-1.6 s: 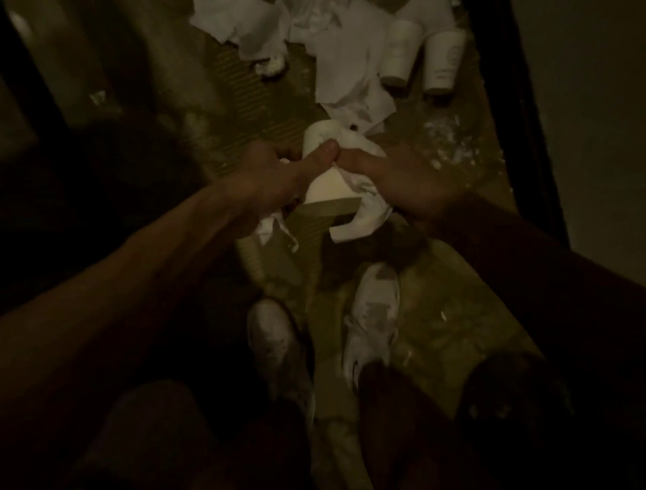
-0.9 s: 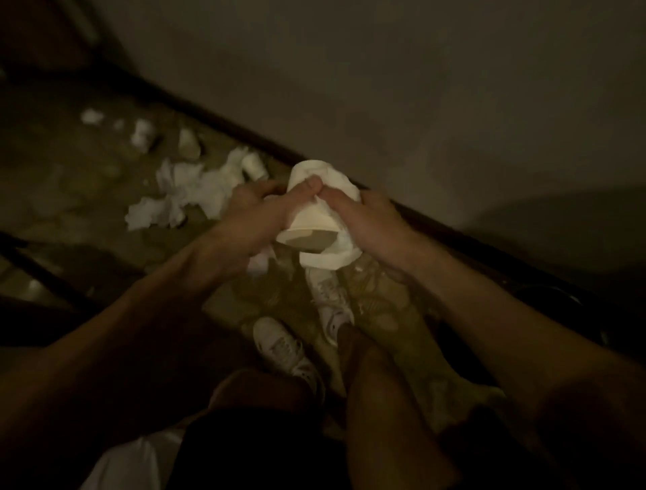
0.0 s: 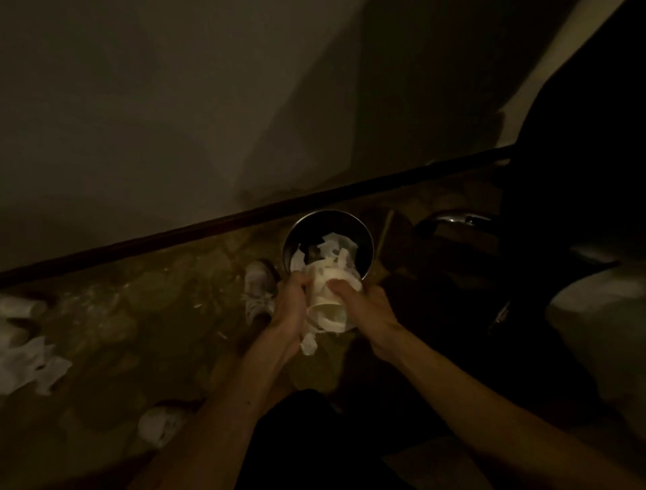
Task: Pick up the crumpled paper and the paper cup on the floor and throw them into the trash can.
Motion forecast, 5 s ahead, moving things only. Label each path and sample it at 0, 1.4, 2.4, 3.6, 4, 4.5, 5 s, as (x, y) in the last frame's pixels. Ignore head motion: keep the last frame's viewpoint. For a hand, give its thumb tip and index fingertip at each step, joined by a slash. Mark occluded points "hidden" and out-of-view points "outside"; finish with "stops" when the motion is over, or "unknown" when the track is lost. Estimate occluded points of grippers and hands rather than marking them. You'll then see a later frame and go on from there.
paper cup bunched with tissue: (329, 295) (276, 290) hidden hidden hidden hidden hidden
creased white tissue: (48, 372) (48, 372) (48, 372) (41, 366) (35, 366) (24, 365) (43, 332)
left hand: (307, 278)/(315, 286) (114, 286)/(81, 324) (41, 417)/(48, 417) (51, 377)/(31, 380) (7, 383)/(16, 381) outside/(7, 376) outside
right hand: (331, 282)/(335, 282) (169, 308)/(194, 313) (54, 387)/(54, 366) (24, 369)/(26, 368) (17, 367)/(17, 370) outside outside/(18, 336)

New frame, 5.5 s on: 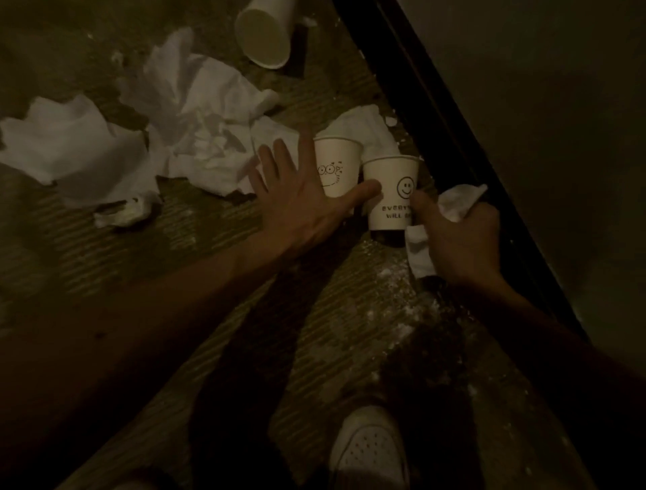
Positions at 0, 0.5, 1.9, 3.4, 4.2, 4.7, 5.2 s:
creased white tissue: (439, 224) (430, 207) hidden hidden hidden hidden hidden
large crumpled tissue: (197, 116) (262, 117) (265, 89) stops
left hand: (375, 180)/(300, 121) (364, 193)/(317, 125) unknown
right hand: (411, 187)/(421, 213) (387, 176)/(427, 176) unknown

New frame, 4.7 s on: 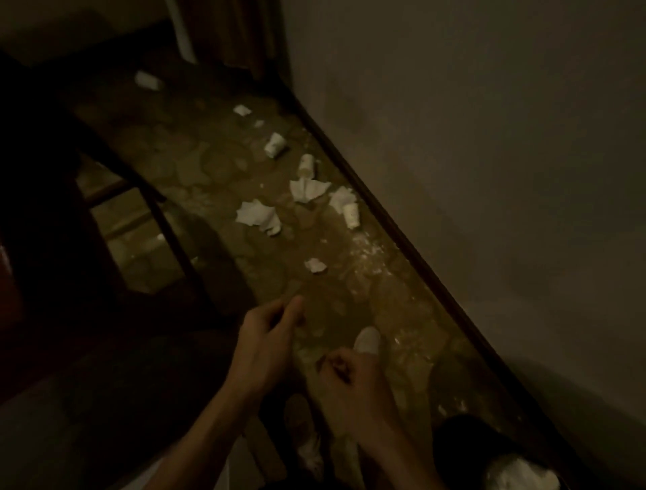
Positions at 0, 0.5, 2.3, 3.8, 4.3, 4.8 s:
paper cup with smiley and text: (351, 215) (351, 215) (350, 211) (321, 194) (315, 206) (305, 208)
large crumpled tissue: (308, 189) (308, 189) (308, 189) (304, 190) (301, 212) (290, 228)
left hand: (302, 294)/(308, 323) (308, 264)/(309, 270) (342, 207)/(334, 220) (300, 190)/(292, 192) (304, 212)/(300, 208) (285, 197)/(294, 203)
right hand: (315, 356)/(315, 366) (333, 263)/(331, 261) (342, 219)/(357, 208) (311, 199)/(324, 189) (308, 206)/(314, 208) (293, 210)/(303, 209)

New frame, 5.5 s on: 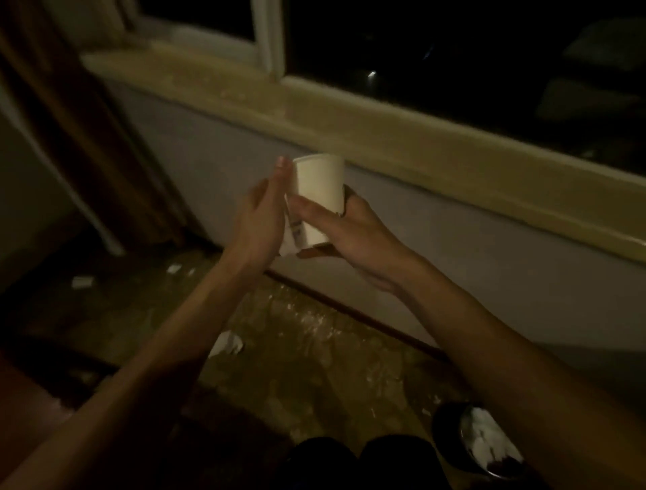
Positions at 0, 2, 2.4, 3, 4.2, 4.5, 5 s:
paper cup with smiley and text: (317, 197) (582, 474) (510, 445) (503, 445) hidden hidden hidden
large crumpled tissue: (288, 234) (572, 469) (502, 449) (495, 448) hidden hidden hidden
left hand: (282, 158)/(308, 181) (554, 458)/(534, 457) (489, 442)/(488, 439) (493, 443)/(485, 433) (286, 345)/(293, 356) (215, 329)/(227, 342) (193, 321)/(202, 328)
right hand: (290, 201)/(303, 191) (590, 476)/(595, 478) (510, 448)/(511, 439) (503, 447)/(509, 431) (326, 371)/(320, 367) (254, 332)/(253, 331) (214, 315)/(215, 309)

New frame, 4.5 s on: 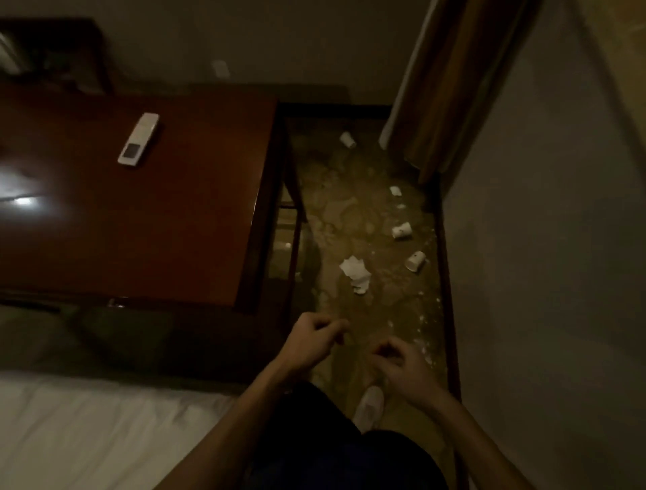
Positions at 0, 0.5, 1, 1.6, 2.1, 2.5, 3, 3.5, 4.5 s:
folded white napkin: (354, 270) (354, 270) (354, 270) (357, 269) (345, 260) (322, 277) (303, 278) (298, 251) (375, 259)
small twisted paper wad: (360, 290) (360, 290) (360, 290) (356, 291) (353, 267) (328, 267) (328, 264) (330, 255) hidden
left hand: (348, 319)/(341, 344) (355, 260)/(354, 271) (357, 272)/(351, 273) (356, 280)/(357, 273) (341, 259)/(344, 257) (317, 265)/(319, 271) (300, 270)/(294, 269) (295, 244)/(286, 242) (377, 243)/(377, 250)
right hand: (367, 357)/(367, 356) (369, 275)/(375, 271) (363, 278)/(368, 269) (357, 291)/(357, 292) (351, 263)/(352, 264) (328, 266)/(327, 264) (328, 263)/(326, 260) (330, 254)/(329, 250) (376, 251)/(373, 252)

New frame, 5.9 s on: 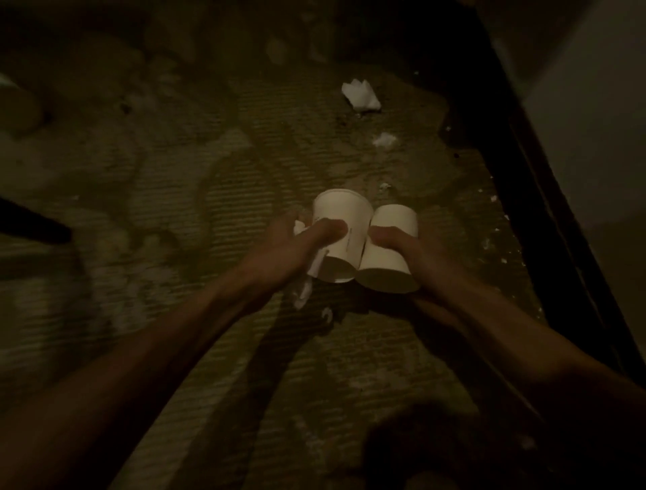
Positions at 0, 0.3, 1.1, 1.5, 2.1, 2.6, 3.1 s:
folded white napkin: (306, 273) (161, 108) hidden hidden hidden hidden hidden
paper cup with panda print: (338, 232) outside hidden hidden hidden hidden hidden
paper cup with small black mark: (390, 248) (347, 81) hidden hidden hidden hidden hidden
left hand: (346, 221)/(325, 227) outside/(212, 5) unknown
right hand: (367, 233)/(386, 217) (301, 10)/(330, 66) unknown

